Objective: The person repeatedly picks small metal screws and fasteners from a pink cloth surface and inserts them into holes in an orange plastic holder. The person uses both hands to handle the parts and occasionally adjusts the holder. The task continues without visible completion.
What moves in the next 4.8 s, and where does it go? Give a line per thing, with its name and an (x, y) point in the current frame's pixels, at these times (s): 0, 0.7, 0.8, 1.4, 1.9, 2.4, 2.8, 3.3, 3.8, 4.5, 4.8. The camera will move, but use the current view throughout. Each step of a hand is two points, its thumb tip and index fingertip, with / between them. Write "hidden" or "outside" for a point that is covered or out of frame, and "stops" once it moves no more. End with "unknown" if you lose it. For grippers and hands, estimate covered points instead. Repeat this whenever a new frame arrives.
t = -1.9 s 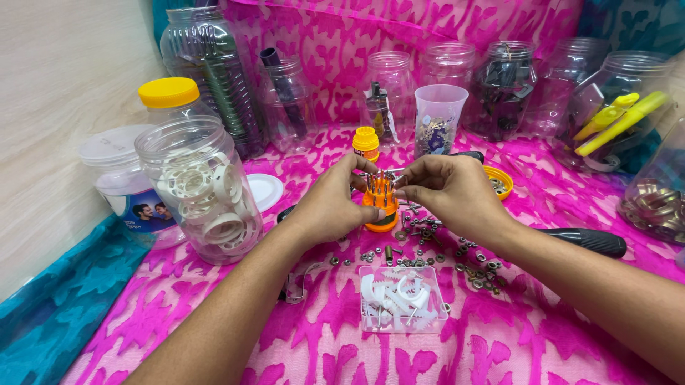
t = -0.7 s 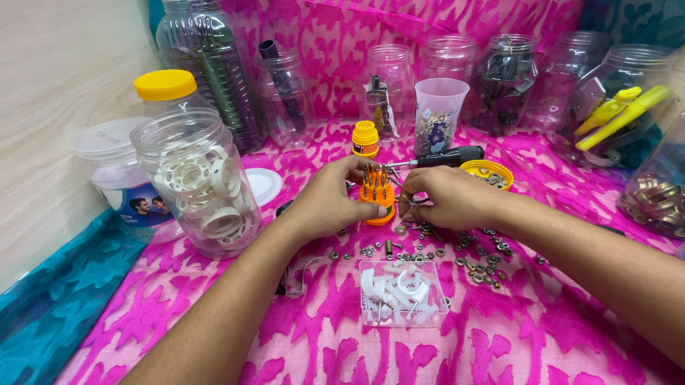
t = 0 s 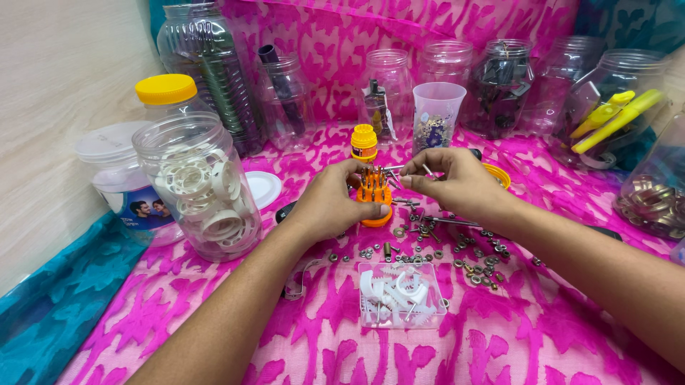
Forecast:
small metal screwdriver bit: (427, 170) (416, 173) (416, 173) (412, 175) (419, 174) (414, 182) (403, 188) hidden hidden hidden hidden
right hand: (406, 182)/(404, 178) (395, 187)/(392, 178) (394, 187)/(392, 178) (394, 191)/(392, 181) (398, 187)/(399, 181) (395, 194)/(397, 192) (391, 198)/(391, 197) (400, 194)/(398, 187) (403, 203)/(400, 194) (392, 187)/(391, 182) (391, 187)/(391, 186)

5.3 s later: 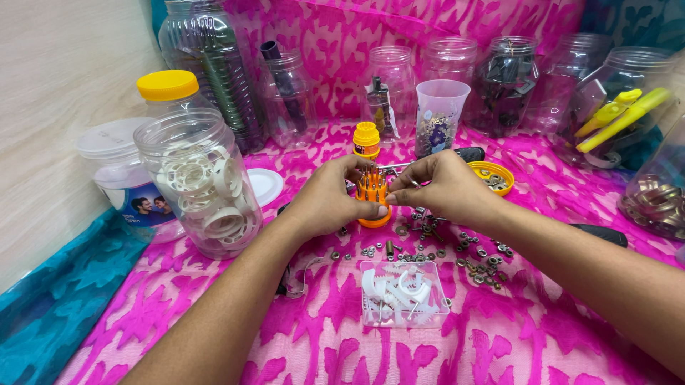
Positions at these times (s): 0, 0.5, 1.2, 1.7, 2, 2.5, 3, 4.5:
small metal screwdriver bit: hidden hidden hidden (414, 196) (412, 188) (409, 175) (401, 178) hidden
right hand: (393, 200)/(395, 194) (416, 187)/(415, 182) (417, 211)/(415, 203) (415, 208)/(408, 198) (410, 195)/(410, 193) (388, 190)/(388, 186) (389, 194)/(387, 188) (423, 191)/(419, 187)

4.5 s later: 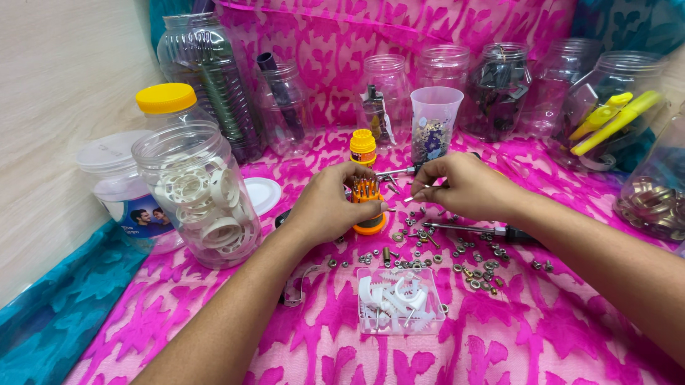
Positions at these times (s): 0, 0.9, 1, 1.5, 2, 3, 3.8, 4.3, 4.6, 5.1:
small metal screwdriver bit: (411, 198) (402, 178) (400, 174) (399, 183) hidden hidden hidden hidden hidden hidden
left hand: (381, 207)/(367, 176) (377, 218)/(365, 164) (377, 219)/(366, 166) (376, 221)/(363, 172) (374, 222)/(362, 177) (374, 222)/(364, 177) (375, 221)/(359, 178) stops
right hand: (420, 196)/(416, 192) (387, 194)/(382, 157) (386, 189)/(383, 169) (385, 197)/(382, 193) (389, 202)/(390, 198) (397, 210)/(390, 200) (401, 188)/(403, 190) (406, 178)/(400, 175) (402, 183)/(397, 182) (397, 183)/(395, 181)

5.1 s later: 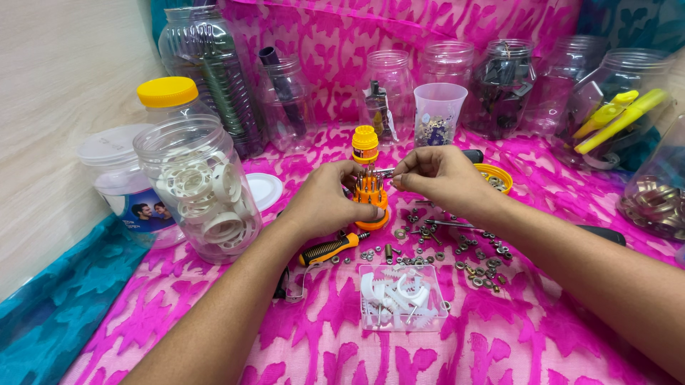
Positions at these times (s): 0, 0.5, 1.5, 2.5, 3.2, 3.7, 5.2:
small metal screwdriver bit: (393, 176) (394, 169) (383, 187) (382, 193) hidden hidden hidden
right hand: (399, 180)/(396, 178) (399, 175)/(392, 165) (391, 191)/(386, 186) (390, 198)/(389, 195) (389, 200)/(389, 199) (406, 183)/(405, 176) (403, 207)/(402, 189)

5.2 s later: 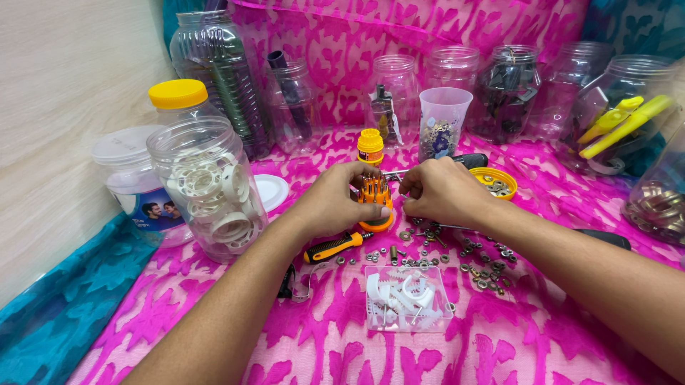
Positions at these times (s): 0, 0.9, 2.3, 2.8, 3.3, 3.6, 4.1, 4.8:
right hand: (408, 207)/(407, 189) (403, 196)/(394, 191) (394, 191)/(389, 185) (390, 200)/(391, 196) (394, 203)/(390, 199) (398, 203)/(394, 199) (436, 178)/(425, 171) (398, 190)/(397, 182)

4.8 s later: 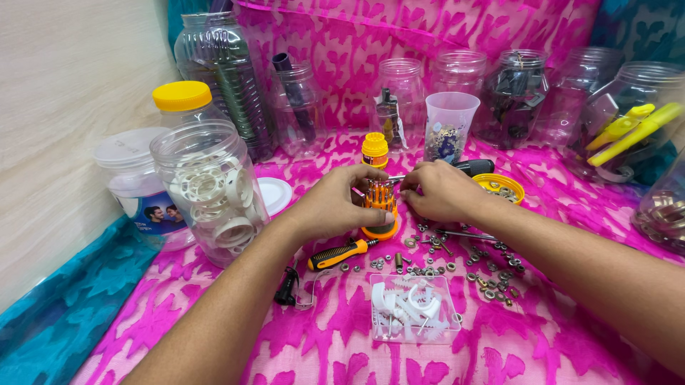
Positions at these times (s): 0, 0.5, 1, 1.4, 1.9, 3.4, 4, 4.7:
right hand: (405, 195)/(405, 188) (407, 197)/(403, 189) (418, 208)/(414, 201) (418, 216)/(414, 203) (416, 213)/(409, 199) (403, 201)/(401, 193) (402, 203)/(397, 195) (432, 197)/(422, 181)

